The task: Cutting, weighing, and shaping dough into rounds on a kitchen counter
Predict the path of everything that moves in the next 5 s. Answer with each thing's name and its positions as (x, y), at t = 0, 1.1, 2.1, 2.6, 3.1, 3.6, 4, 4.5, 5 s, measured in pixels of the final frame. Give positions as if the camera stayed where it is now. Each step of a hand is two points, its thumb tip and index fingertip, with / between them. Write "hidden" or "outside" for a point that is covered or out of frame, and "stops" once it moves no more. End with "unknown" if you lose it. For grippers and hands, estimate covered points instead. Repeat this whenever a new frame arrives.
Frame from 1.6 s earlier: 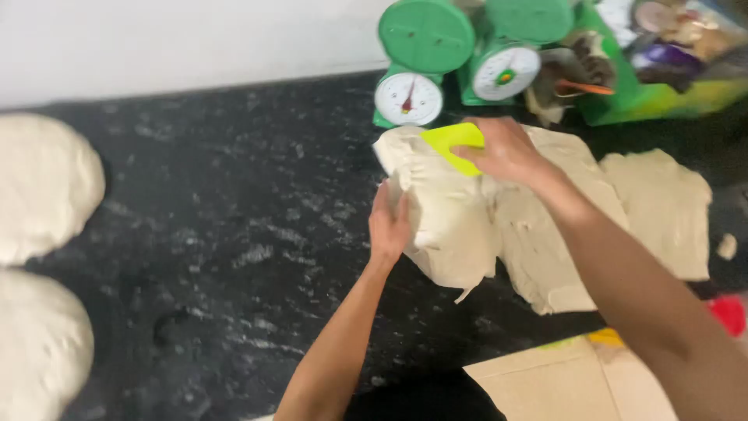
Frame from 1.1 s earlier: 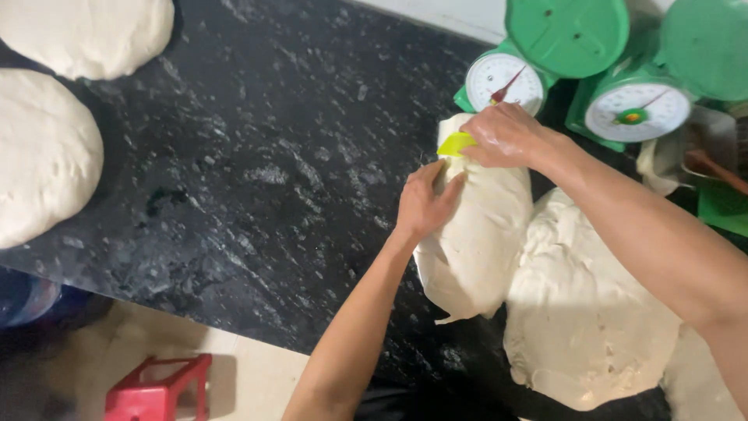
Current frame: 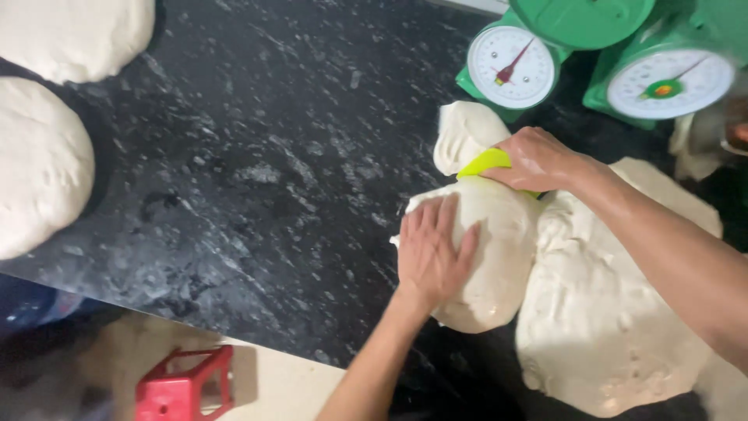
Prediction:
yellow-green dough scraper: (491, 166) (465, 214) (445, 215) (480, 299) (468, 218) (415, 216) (475, 250) stops
large dough portion: (470, 251) (436, 280) (390, 275) (400, 259) (348, 214) (333, 224) (331, 215) (343, 231) (343, 211)
left hand: (479, 230)/(455, 195) (449, 288)/(441, 231) (393, 278)/(411, 223) (443, 253)/(453, 224) (334, 186)/(325, 154) (318, 188)/(322, 161) (256, 192)/(265, 166) (309, 192)/(316, 166) (293, 170)/(310, 143)
right hand: (485, 170)/(498, 165) (456, 224)/(460, 222) (441, 221)/(455, 228) (482, 281)/(491, 295) (483, 194)/(492, 212) (420, 198)/(438, 201) (355, 218)/(391, 190) (356, 188)/(361, 206) (354, 204)/(406, 184)

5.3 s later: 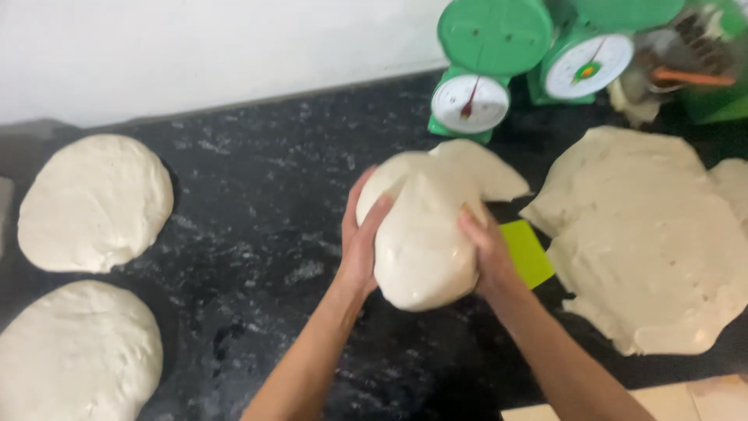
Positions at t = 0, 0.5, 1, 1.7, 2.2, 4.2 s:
yellow-green dough scraper: (524, 254) (524, 254) (524, 254) (487, 267) (457, 167) (490, 242)
large dough portion: (422, 230) outside (491, 39) stops
small oblong dough piece: (486, 167) (486, 167) (486, 167) (477, 179) (456, 172) (483, 173)
left hand: (388, 197)/(372, 170) outside outside (460, 164)/(443, 155) (449, 192)/(435, 178) (509, 51)/(522, 12)
right hand: (457, 208)/(463, 188) outside outside (477, 267)/(509, 243) (460, 177)/(474, 166) (478, 233)/(494, 241)

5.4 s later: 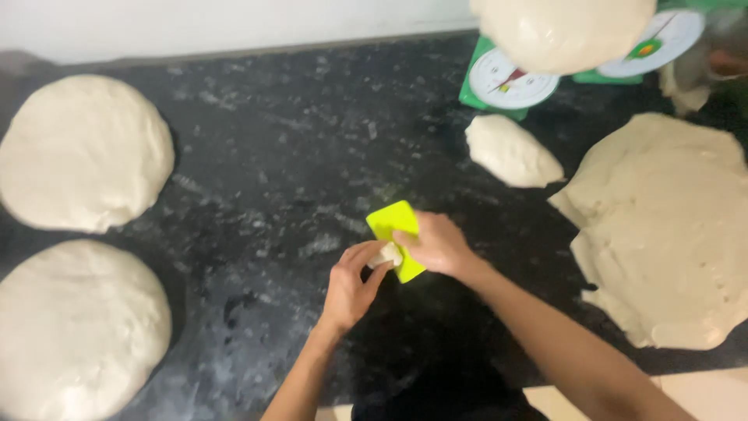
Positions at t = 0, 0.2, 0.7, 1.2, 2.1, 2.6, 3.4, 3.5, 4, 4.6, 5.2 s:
yellow-green dough scraper: (399, 239) (471, 216) (493, 271) (493, 271) (493, 271) (557, 260) stops
large dough portion: (561, 21) (561, 21) (561, 21) outside (473, 185) (402, 306) (418, 312) (416, 312) (415, 296) (223, 158) (227, 134)
tiny dough lump: (387, 255) (375, 255) (408, 266) (408, 266) (408, 266) hidden hidden hidden hidden hidden hidden
left hand: (393, 260)/(386, 237) (383, 264)/(362, 240) (464, 72)/(440, 65) outside (466, 157)/(410, 122) (371, 268)/(342, 240) (365, 232)/(360, 219) (352, 254)/(348, 241) (401, 266)/(390, 248) (174, 112)/(190, 116) (163, 87)/(149, 61)
right hand: (403, 226)/(414, 221) (459, 223)/(474, 217) (608, 99)/(618, 85) outside (558, 147)/(509, 149) (496, 269)/(506, 240) (460, 248)/(454, 272) (482, 258)/(477, 255) (463, 262)/(456, 276) (249, 91)/(259, 122) (262, 76)/(264, 83)

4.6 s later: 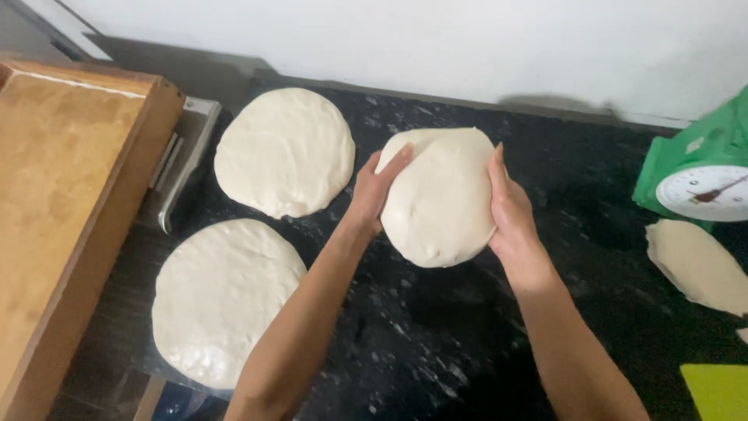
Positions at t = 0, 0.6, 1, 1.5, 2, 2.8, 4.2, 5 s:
large dough portion: (438, 195) (424, 170) (427, 164) (420, 165) (423, 167) (427, 170) (426, 172) (411, 167)
left hand: (420, 147)/(408, 150) (405, 123)/(394, 98) (464, 129)/(471, 107) (466, 88)/(478, 81) (481, 111)/(493, 93) (415, 152)/(403, 127) (482, 117)/(488, 95) (486, 167)/(497, 129)
right hand: (494, 147)/(470, 171) (463, 128)/(457, 134) (432, 134)/(431, 124) (445, 127)/(450, 108) (454, 135)/(465, 109) (427, 166)/(430, 133) (459, 169)/(461, 135) unknown

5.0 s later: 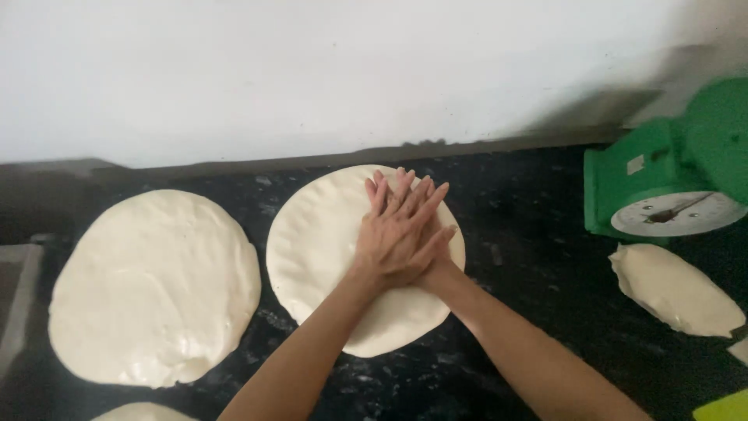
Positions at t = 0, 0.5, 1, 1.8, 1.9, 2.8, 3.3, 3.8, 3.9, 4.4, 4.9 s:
large dough portion: (366, 260) (376, 243) (394, 267) (388, 244) (388, 252) (390, 244) (386, 234) (377, 248) (382, 237) (382, 244) (387, 243)
left hand: (453, 233)/(451, 184) (496, 238)/(492, 188) (416, 296)/(387, 242) (337, 234)/(321, 206) (349, 226)/(341, 195) (398, 175)/(373, 149) (347, 179)/(338, 151) (342, 251)/(320, 216) (343, 246)/(322, 214) (395, 259)/(382, 224) (404, 277)/(392, 236)

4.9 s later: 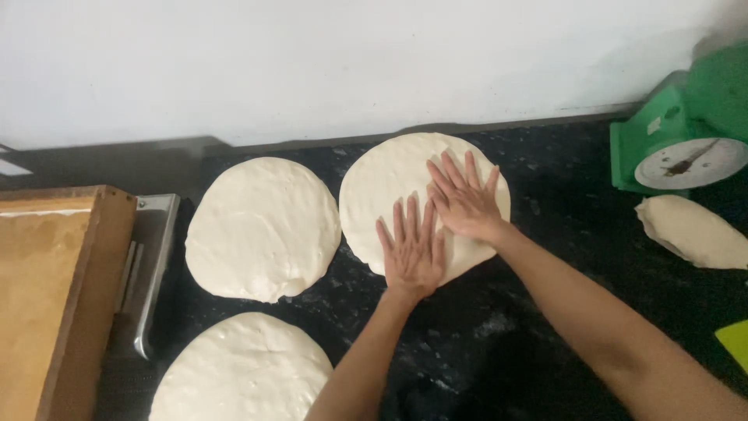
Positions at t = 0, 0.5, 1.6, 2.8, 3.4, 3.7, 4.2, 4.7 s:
yellow-green dough scraper: (735, 343) (735, 343) outside outside outside outside outside outside
large dough portion: (424, 210) (424, 204) (437, 229) stops
left hand: (441, 234)/(430, 201) (411, 254)/(392, 221) outside outside outside outside outside outside
right hand: (436, 190)/(432, 165) (439, 220)/(439, 190) (734, 367)/outside outside outside outside outside outside

